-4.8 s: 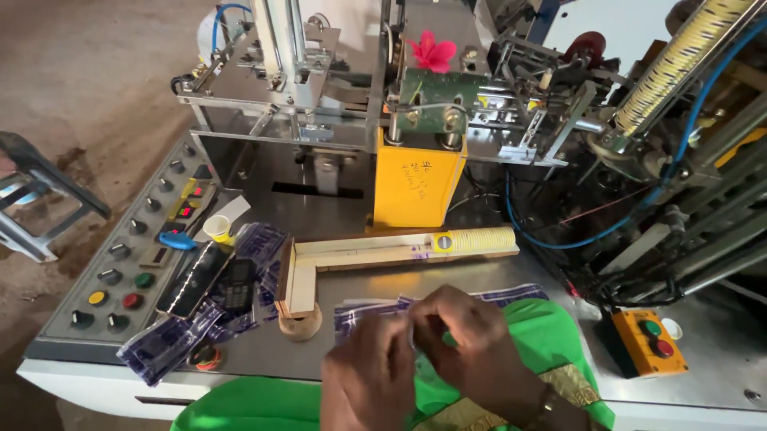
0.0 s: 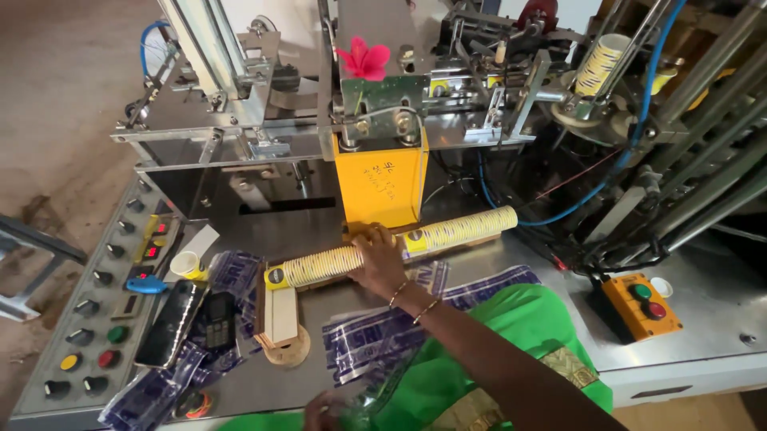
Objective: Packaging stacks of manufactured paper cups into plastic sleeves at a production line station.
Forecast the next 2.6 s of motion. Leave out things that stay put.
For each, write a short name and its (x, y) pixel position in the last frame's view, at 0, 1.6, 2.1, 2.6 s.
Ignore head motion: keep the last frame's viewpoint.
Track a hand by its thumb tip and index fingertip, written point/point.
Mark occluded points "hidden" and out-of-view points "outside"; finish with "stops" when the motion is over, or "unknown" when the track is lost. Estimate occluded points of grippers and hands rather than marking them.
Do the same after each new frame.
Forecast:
long stack of yellow patterned paper cups: (321, 265) (389, 393) hidden hidden
clear plastic sleeve with purple print: hidden (349, 326) (343, 358) (337, 397)
right hand: (350, 275)/(354, 240) (405, 361)/(406, 349) unknown

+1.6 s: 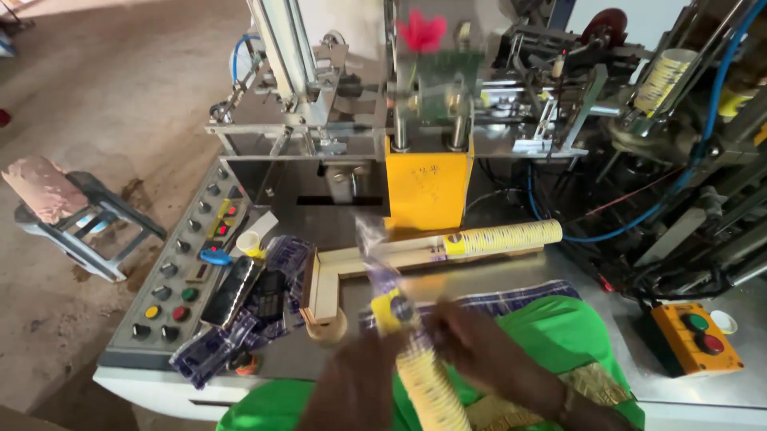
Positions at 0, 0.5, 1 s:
clear plastic sleeve with purple print: (391, 299) (383, 324) (374, 353)

